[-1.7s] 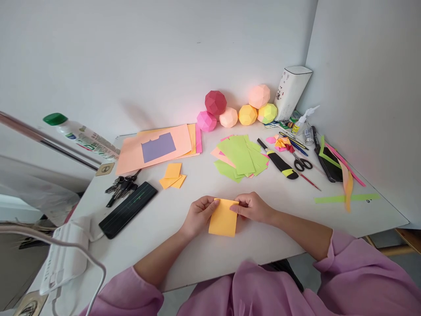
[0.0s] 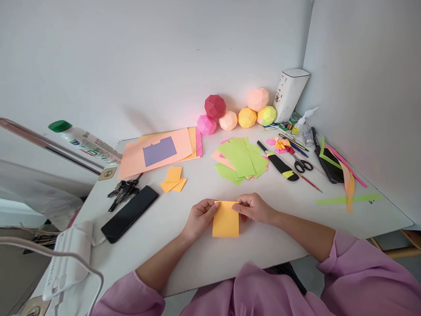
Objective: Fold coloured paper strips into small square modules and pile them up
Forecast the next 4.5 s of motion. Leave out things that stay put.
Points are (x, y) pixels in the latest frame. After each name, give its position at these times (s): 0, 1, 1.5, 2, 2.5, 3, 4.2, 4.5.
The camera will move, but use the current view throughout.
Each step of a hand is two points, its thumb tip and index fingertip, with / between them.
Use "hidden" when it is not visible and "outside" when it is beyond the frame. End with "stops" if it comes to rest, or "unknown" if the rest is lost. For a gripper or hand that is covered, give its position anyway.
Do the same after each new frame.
orange paper strip: (226, 219) (226, 219) (226, 219) (226, 219) (226, 220) (225, 219) (233, 216) (239, 204)
left hand: (219, 204)/(219, 208) (218, 204)/(219, 208) (219, 203)/(219, 209) (219, 204)/(219, 208) (219, 204)/(219, 208) (219, 204)/(220, 208) (225, 211)/(224, 216) (223, 207)/(222, 214)
right hand: (233, 208)/(239, 213) (233, 208)/(238, 213) (233, 207)/(238, 213) (233, 208)/(238, 212) (233, 210)/(238, 212) (233, 209)/(238, 212) (240, 199)/(241, 203) (248, 188)/(250, 193)

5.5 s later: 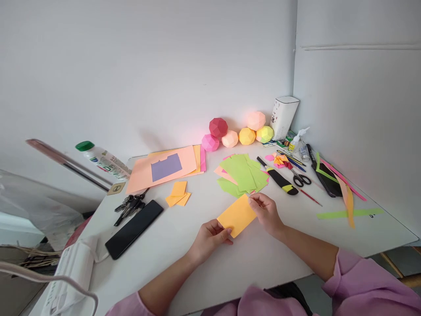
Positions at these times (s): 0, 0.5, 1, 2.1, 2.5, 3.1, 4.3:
orange paper strip: (237, 216) (230, 212) (238, 249) (240, 255) (240, 254) (236, 217) (228, 234)
left hand: (230, 228)/(227, 234) (215, 213)/(214, 219) (225, 228)/(219, 231) (227, 235)/(222, 237) (231, 231)/(226, 235) (223, 225)/(238, 250) (225, 242)/(239, 222)
right hand: (250, 200)/(251, 206) (247, 206)/(250, 211) (239, 217)/(235, 212) (234, 228)/(233, 226) (234, 231)/(236, 234) (247, 213)/(243, 216) (235, 227)/(234, 228)

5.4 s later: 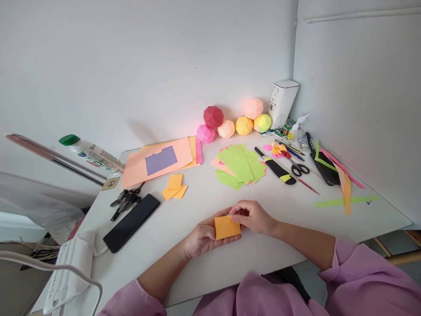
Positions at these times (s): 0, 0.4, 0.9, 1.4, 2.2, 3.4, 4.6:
orange paper strip: (227, 226) (229, 221) (229, 220) (228, 222) (230, 225) (234, 219) (230, 216)
left hand: (218, 240)/(237, 209) (223, 215)/(230, 214) (223, 214)/(231, 212) (222, 212)/(232, 212) (224, 217)/(232, 211) (225, 216)/(224, 223) (225, 218)/(226, 225)
right hand: (231, 217)/(232, 216) (234, 213)/(233, 214) (234, 213)/(229, 213) (234, 213)/(227, 211) (232, 216)/(232, 218) (236, 209)/(239, 212) (238, 205)/(240, 210)

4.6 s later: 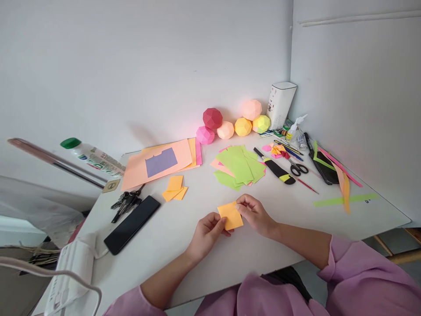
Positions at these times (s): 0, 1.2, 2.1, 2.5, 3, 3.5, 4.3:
orange paper strip: (230, 216) (231, 245) (231, 237) (234, 230) (232, 232) (223, 225) (226, 229)
left hand: (225, 217)/(226, 225) (226, 238)/(222, 240) (228, 227)/(226, 231) (224, 228)/(220, 234) (228, 224)/(228, 227) (217, 215)/(214, 221) (222, 218)/(220, 223)
right hand: (237, 205)/(240, 210) (236, 231)/(234, 234) (232, 223)/(233, 227) (237, 221)/(240, 224) (233, 225)/(234, 227) (238, 209)/(238, 209) (232, 228)/(235, 227)

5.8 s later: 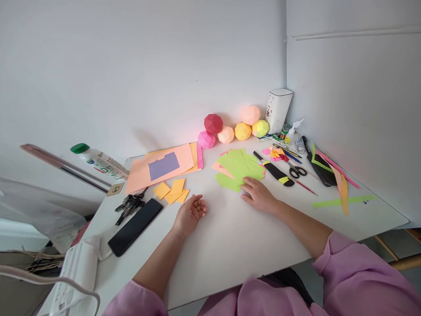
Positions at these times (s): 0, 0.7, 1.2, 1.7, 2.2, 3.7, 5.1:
green paper strip: (237, 168) (235, 171) (220, 221) (231, 241) (229, 239) (227, 235) (226, 233)
left hand: (196, 194)/(200, 197) (206, 200)/(213, 201) (218, 210)/(226, 203) (234, 234)/(244, 235) (229, 221)/(234, 224) (224, 219)/(226, 220) (221, 217)/(222, 218)
right hand: (243, 195)/(240, 189) (248, 188)/(242, 190) (230, 243)/(226, 246) (232, 223)/(230, 223) (233, 220)/(227, 213) (232, 220)/(232, 224) (233, 219)/(233, 223)

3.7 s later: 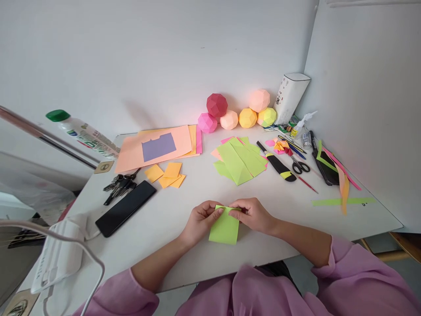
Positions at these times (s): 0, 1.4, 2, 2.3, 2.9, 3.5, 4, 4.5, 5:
green paper strip: (224, 226) (223, 224) (223, 224) (223, 224) (225, 229) (225, 230) (227, 226) (236, 206) (237, 201)
left hand: (222, 209)/(223, 210) (219, 207)/(220, 208) (219, 207)/(220, 208) (219, 208)/(220, 208) (224, 211)/(224, 212) (223, 211)/(224, 213) (227, 215)/(228, 218) (226, 211)/(223, 217) (222, 209)/(219, 217)
right hand: (231, 212)/(230, 215) (232, 211)/(231, 215) (232, 211)/(232, 216) (232, 211)/(231, 215) (232, 212)/(230, 216) (231, 213)/(231, 218) (233, 209)/(233, 215) (245, 190)/(240, 195) (248, 187)/(245, 194)

